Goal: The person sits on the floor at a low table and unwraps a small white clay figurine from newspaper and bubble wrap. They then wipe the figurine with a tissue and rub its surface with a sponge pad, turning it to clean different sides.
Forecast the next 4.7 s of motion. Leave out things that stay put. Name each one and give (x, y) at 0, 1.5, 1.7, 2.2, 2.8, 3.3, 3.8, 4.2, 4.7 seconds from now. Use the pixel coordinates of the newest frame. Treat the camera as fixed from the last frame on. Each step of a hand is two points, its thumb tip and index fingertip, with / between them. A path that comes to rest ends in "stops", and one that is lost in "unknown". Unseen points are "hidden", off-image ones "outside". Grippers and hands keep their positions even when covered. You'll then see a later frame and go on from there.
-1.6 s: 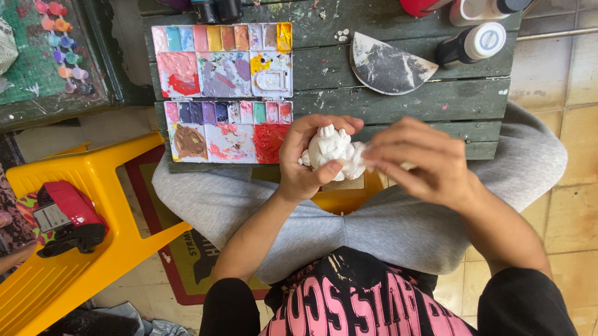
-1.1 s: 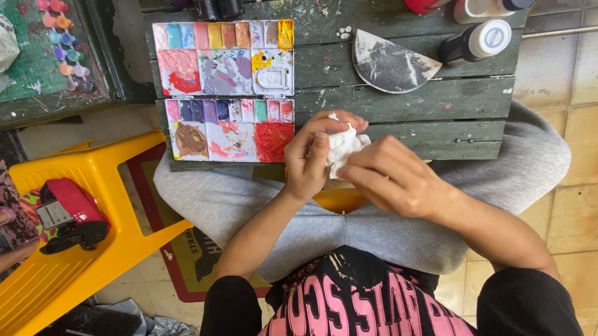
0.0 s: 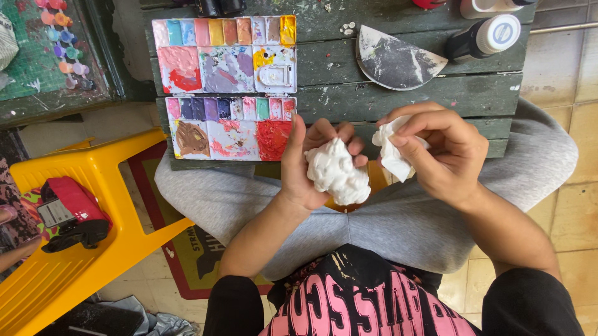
white clay figurine: (337, 172) (333, 150) (332, 152) (328, 153) (313, 153) (313, 152) (304, 135) (304, 129) (332, 142)
crumpled white tissue: (396, 149) (344, 172) (355, 147) (324, 185) (353, 149) (341, 169) (341, 157) (336, 169) (371, 127)
left hand: (292, 117)/(328, 139) (307, 148)/(338, 134) (305, 135)/(334, 129) (290, 132)/(324, 131) (265, 118)/(304, 130) (264, 118)/(300, 130) (245, 134)/(286, 112) (253, 140)/(282, 111) (326, 164)/(331, 104)
right hand: (397, 136)/(402, 126) (362, 189)/(352, 185) (370, 159)/(360, 154) (345, 200)/(333, 195) (368, 157)/(359, 154) (362, 171)/(355, 170) (352, 146)/(361, 131) (351, 161)/(370, 151) (381, 127)/(380, 116)

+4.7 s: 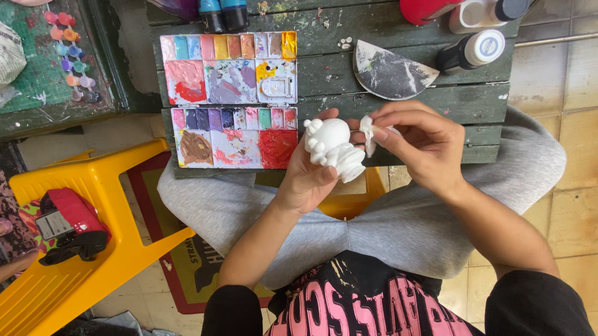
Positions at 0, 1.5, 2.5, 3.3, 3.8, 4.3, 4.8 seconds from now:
white clay figurine: (334, 148) (323, 139) (321, 141) (320, 152) (320, 149) (318, 147) (322, 144)
gray half-round sponge pad: (392, 73) (387, 159) (387, 139) (385, 158) (367, 162) (382, 160) (372, 158)
left hand: (329, 168)/(332, 113) (322, 150)/(320, 109) (314, 153)/(318, 110) (325, 177)/(316, 121) (319, 174)/(319, 120) (314, 172)/(317, 117) (311, 163)/(322, 113)
right hand: (379, 133)/(378, 123) (376, 175)/(384, 153) (371, 140)/(382, 121) (378, 153)/(391, 140) (365, 164)/(388, 150) (372, 164)/(401, 153) (364, 161)/(391, 152)

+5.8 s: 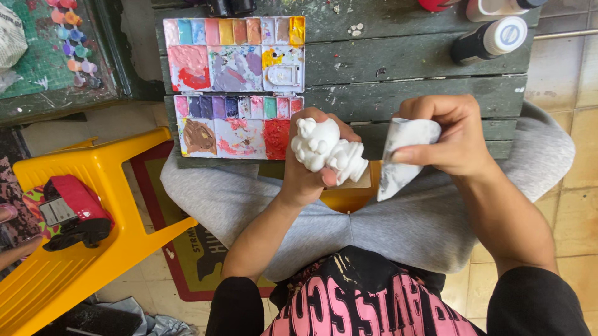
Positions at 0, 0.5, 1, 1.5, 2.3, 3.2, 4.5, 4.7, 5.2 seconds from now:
white clay figurine: (327, 150) (332, 203) (327, 128) (336, 146) (344, 145) (349, 150) stops
crumpled white tissue: hidden hidden (339, 168) (332, 178) (332, 181) stops
gray half-round sponge pad: (405, 154) (428, 226) (411, 147) (393, 167) (392, 168) (414, 156) (389, 176) (395, 169) (395, 165)
left hand: (332, 181)/(325, 118) (340, 262)/(318, 177) (285, 122)/(335, 97) (317, 113)/(361, 111) (325, 114)/(358, 116) (332, 114)/(365, 124) stops
right hand: (392, 155)/(422, 149) (418, 250)/(433, 212) (399, 155)/(410, 133) (380, 177)/(385, 151) (374, 157)/(374, 133) (403, 139)/(405, 116) (379, 164)/(378, 144) (382, 156)/(384, 135) (380, 151)/(381, 131)

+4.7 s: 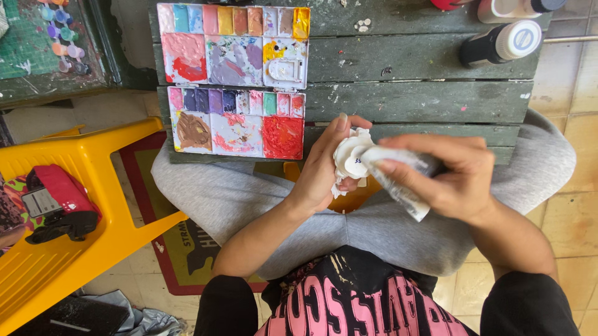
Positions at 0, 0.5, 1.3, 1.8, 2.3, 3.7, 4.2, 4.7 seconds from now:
white clay figurine: (353, 156) (352, 155) (350, 153) (352, 157) (364, 171) (343, 174) (344, 181) (344, 182)
gray half-round sponge pad: (400, 177) (400, 173) (384, 182) (394, 183) (441, 170) (405, 185) (411, 193) (410, 191)
left hand: (338, 120)/(368, 128) (336, 120)/(366, 127) (337, 121)/(363, 127) (339, 126)/(365, 131) (349, 146)/(377, 149) (354, 209)/(357, 170) (354, 215)/(356, 179) (357, 213)/(357, 181)
right hand: (387, 163)/(390, 141) (385, 158)/(387, 137) (377, 172)/(377, 149) (381, 172)/(381, 148) (424, 162)/(430, 140) (391, 173)/(386, 155) (393, 191)/(386, 173) (394, 186)/(389, 170)

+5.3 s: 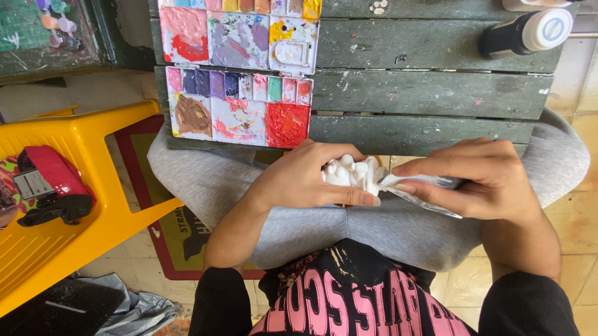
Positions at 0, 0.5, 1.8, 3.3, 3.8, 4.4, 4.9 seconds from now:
white clay figurine: (354, 175) (351, 170) (352, 165) (357, 162) (356, 195) (350, 165) (353, 172)
gray half-round sponge pad: (422, 189) (417, 188) (423, 180) (436, 168) (440, 218) (394, 209) (389, 216)
left hand: (372, 206)/(365, 175) (367, 198)/(360, 168) (366, 192)/(357, 144) (359, 168)/(367, 143) (376, 197)/(364, 173) (374, 195)/(361, 145) (356, 181)/(369, 173)
right hand: (410, 188)/(407, 169) (407, 185)/(405, 169) (406, 176)/(402, 158) (426, 156)/(426, 136) (446, 237)/(440, 207) (392, 213)/(411, 190) (386, 217)/(415, 202)

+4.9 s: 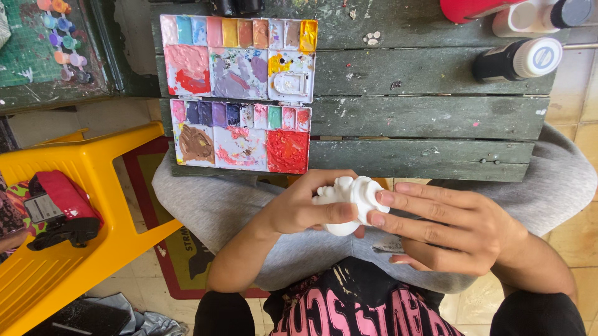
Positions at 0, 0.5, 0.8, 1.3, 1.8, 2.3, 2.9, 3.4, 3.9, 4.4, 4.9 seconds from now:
white clay figurine: (352, 203) (358, 207) (351, 201) (360, 207) (354, 207) (357, 214) (367, 259) (368, 241) (370, 196) (362, 206) (362, 203)
gray half-round sponge pad: (390, 247) (425, 238) (434, 198) (419, 202) (434, 196) (422, 194) (457, 309) (420, 300) (436, 210) (438, 199) (434, 200)
left hand: (355, 213)/(369, 203) (350, 207)/(377, 205) (335, 164)/(381, 214) (348, 174)/(383, 220) (333, 172)/(376, 223) (344, 182)/(382, 224) (352, 268)/(378, 263) (361, 260)/(384, 239) (387, 225)/(371, 164) (369, 206)/(354, 182) (357, 194)/(358, 189)
right hand: (388, 247)/(416, 234) (431, 249)/(442, 225) (436, 184)/(438, 173) (406, 188)/(412, 176) (421, 179)/(429, 169) (408, 181)/(416, 169) (480, 333)/(479, 294) (435, 319)/(447, 283) (436, 198)/(432, 183) (430, 190)/(431, 172) (427, 196)/(433, 177)

